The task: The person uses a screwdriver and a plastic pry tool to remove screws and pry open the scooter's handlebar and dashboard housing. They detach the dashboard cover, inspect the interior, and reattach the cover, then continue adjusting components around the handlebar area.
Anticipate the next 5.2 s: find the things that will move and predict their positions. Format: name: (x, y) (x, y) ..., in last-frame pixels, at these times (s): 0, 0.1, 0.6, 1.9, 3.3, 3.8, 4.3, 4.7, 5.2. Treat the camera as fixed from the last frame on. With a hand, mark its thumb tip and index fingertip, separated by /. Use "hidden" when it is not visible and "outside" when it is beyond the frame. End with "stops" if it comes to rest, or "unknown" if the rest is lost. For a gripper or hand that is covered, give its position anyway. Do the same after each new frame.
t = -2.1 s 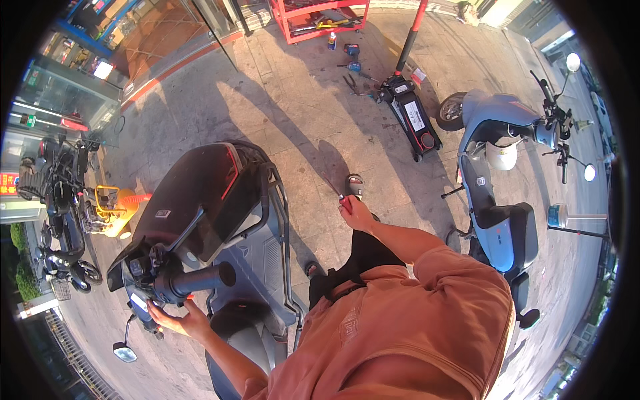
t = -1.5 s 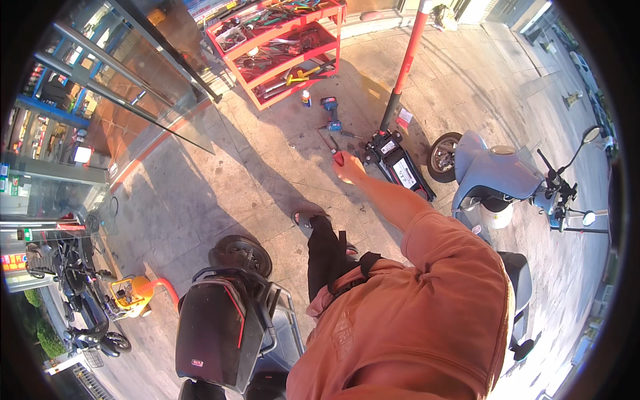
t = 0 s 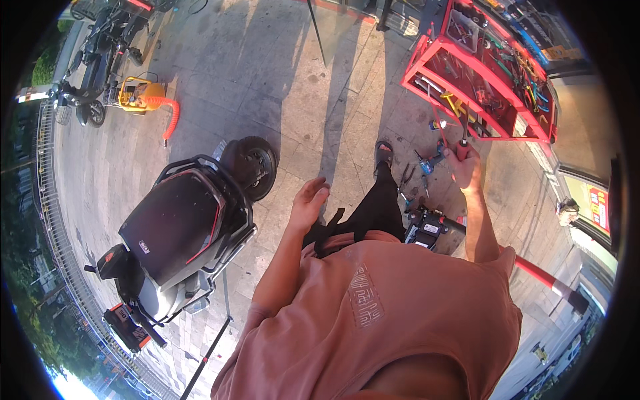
red-handled screwdriver: (463, 143) (399, 197) (261, 299) (203, 302) (200, 306) (199, 306) (196, 305) (196, 307) (190, 310)
red pry tool with forked metal ends: (441, 130) (366, 184) (227, 309) (131, 296) (143, 303) (142, 301) (140, 297) (138, 296) (133, 294)
left hand: (324, 190)/(323, 179) (301, 203)/(312, 187) (217, 302)/(221, 301) (141, 304)/(120, 294) (151, 310)/(129, 298) (150, 309)/(130, 297) (148, 304)/(131, 294) stops
right hand: (446, 151)/(448, 150) (377, 210)/(379, 208) (257, 309)/(260, 305) (207, 310)/(203, 298) (200, 313)/(200, 304) (198, 313)/(200, 303) (196, 312)/(197, 301) (196, 315)/(197, 304) (190, 318)/(191, 304)

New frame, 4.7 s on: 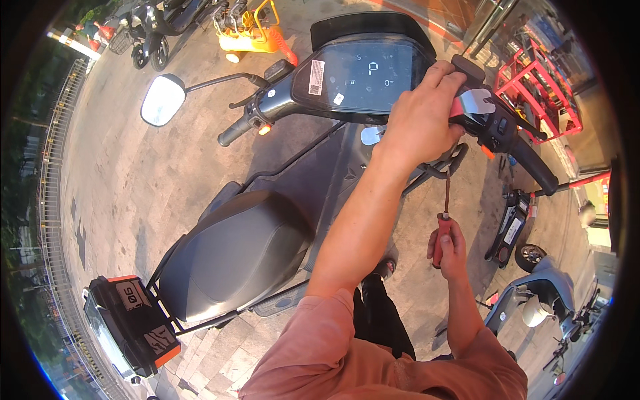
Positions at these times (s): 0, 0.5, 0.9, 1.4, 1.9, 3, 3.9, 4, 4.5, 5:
red-handled screwdriver: (445, 217) (460, 207) (467, 190) (461, 164) (468, 162) (450, 142) (472, 143) (471, 143) (471, 133) (473, 141)
red pry tool with forked metal ends: (447, 111) (444, 101) (439, 93) hidden hidden (422, 51) (413, 53) (399, 76) (421, 143) (430, 145)
left hand: (458, 134)/(460, 80) (459, 129)/(457, 77) (457, 121)/(470, 69) (465, 91)/(467, 44) (465, 91)/(476, 45) (462, 89)/(455, 34) (462, 83)/(443, 32) (467, 92)/(431, 39) (453, 126)/(459, 125) (469, 127)/(470, 125)
right hand: (443, 234)/(438, 216) (458, 224)/(452, 202) (462, 213)/(460, 186) (456, 186)/(460, 157) (464, 183)/(466, 155) (438, 160)/(437, 136) (464, 162)/(463, 144) (463, 162)/(462, 145) (464, 153)/(465, 133) (468, 160)/(468, 137)

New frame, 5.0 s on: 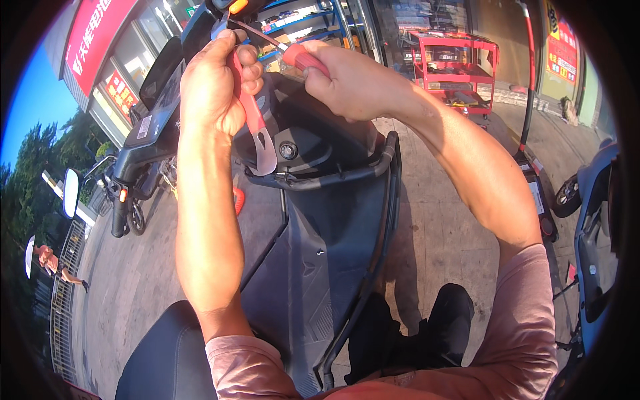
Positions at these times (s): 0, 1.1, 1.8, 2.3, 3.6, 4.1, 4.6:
red pry tool with forked metal ends: (246, 98) (252, 89) (253, 89) (246, 90) (374, 339) (384, 358) (279, 286)
left hand: (228, 30)/(245, 34) (227, 27)/(244, 31) (233, 28)/(246, 39) (209, 44)/(249, 41) (367, 323)/(363, 313) (382, 362)/(395, 348) (298, 270)/(305, 266)
right hand: (309, 73)/(295, 62) (307, 76)/(293, 61) (309, 80)/(298, 69) (308, 81)/(296, 68) (310, 74)/(297, 61) (305, 76)/(312, 83) (309, 76)/(298, 70)

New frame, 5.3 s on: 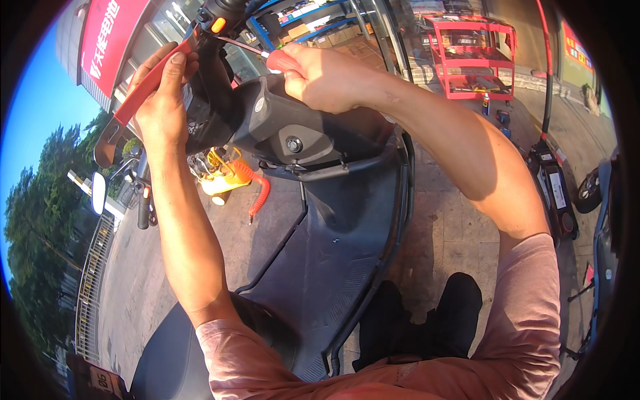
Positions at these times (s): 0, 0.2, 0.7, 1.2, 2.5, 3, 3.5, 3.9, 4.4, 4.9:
red-handled screwdriver: (271, 57) (270, 58) (271, 57) (275, 57) (264, 70) (264, 69) (270, 46) stops
red pry tool with forked metal ends: (148, 86) (147, 85) (178, 97) (168, 99) (188, 107) (191, 104) (188, 102) (192, 99) (190, 103) (177, 100)
left hand: (178, 52)/(175, 46) (173, 55)/(170, 49) (197, 77)/(194, 61) (190, 78)/(187, 65) (208, 75)/(203, 64) (205, 75)/(203, 65) (203, 75)/(200, 63) (211, 72)/(207, 63) (209, 78)/(203, 68) (197, 73)/(194, 59)
right hand: (289, 83)/(288, 59) (288, 83)/(285, 64) (290, 79)/(284, 61) (292, 76)/(286, 58) (272, 94)/(271, 89) (271, 84)/(271, 64) (286, 60)/(279, 51) (290, 60)/(290, 55) stops

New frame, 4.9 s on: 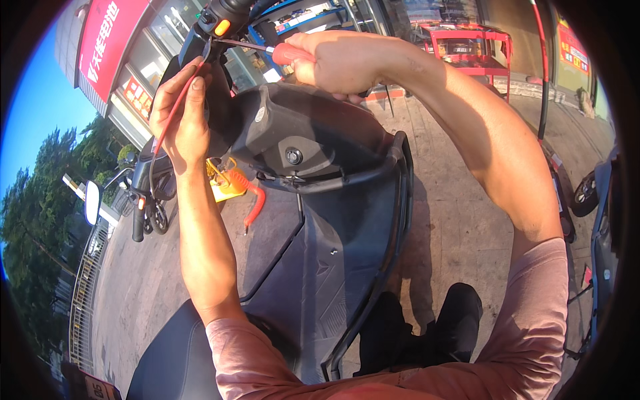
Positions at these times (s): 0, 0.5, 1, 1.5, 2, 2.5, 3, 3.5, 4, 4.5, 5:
red-handled screwdriver: (275, 51) (276, 50) (275, 49) (273, 47) (274, 47) (275, 48) (274, 50) (269, 60) (252, 82) (256, 85) (266, 59)
red pry tool with forked metal ends: (175, 108) (146, 93) (131, 77) (133, 85) (127, 71) (128, 71) (128, 61) (132, 87) (132, 84) (131, 88) (134, 91)
left hand: (197, 80)/(193, 66) (175, 73)/(176, 62) (171, 60)/(175, 53) (171, 63)/(174, 56) (171, 56)/(172, 50) (178, 55)/(181, 43) (191, 48)/(193, 37) (192, 58)/(191, 48) stops
right hand: (295, 66)/(293, 64) (299, 62)/(305, 67) (301, 61)/(296, 63) (301, 63)/(306, 65) (301, 64)/(314, 71) (298, 63)/(302, 70) (301, 68)/(293, 56) (290, 83)/(287, 81) (260, 105)/(258, 90) (267, 114)/(269, 97) (292, 79)/(281, 83)

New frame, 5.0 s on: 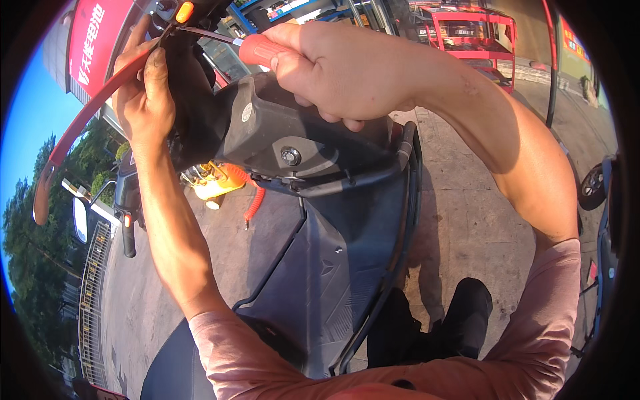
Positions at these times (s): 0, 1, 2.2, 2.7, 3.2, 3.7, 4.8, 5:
red-handled screwdriver: (244, 45) (262, 84) (223, 74) (219, 56) (230, 56) (240, 58) (257, 61) (238, 66)
red pry tool with forked metal ends: (93, 106) (136, 111) (120, 97) (123, 110) (138, 109) (147, 102) (114, 103) (110, 101)
left hand: (159, 53)/(153, 39) (174, 51)/(170, 44) (160, 52)/(153, 45) (169, 49)/(162, 44) (179, 48)/(171, 43) (180, 45)/(172, 39) (170, 42)/(158, 37) (168, 42)/(152, 39)
right hand: (280, 68)/(267, 73) (293, 118)/(279, 83) (235, 121)/(241, 82) (252, 68)/(243, 54) (264, 92)/(253, 64) (249, 73)/(250, 54) (294, 89)/(270, 65) (270, 93)/(246, 74)

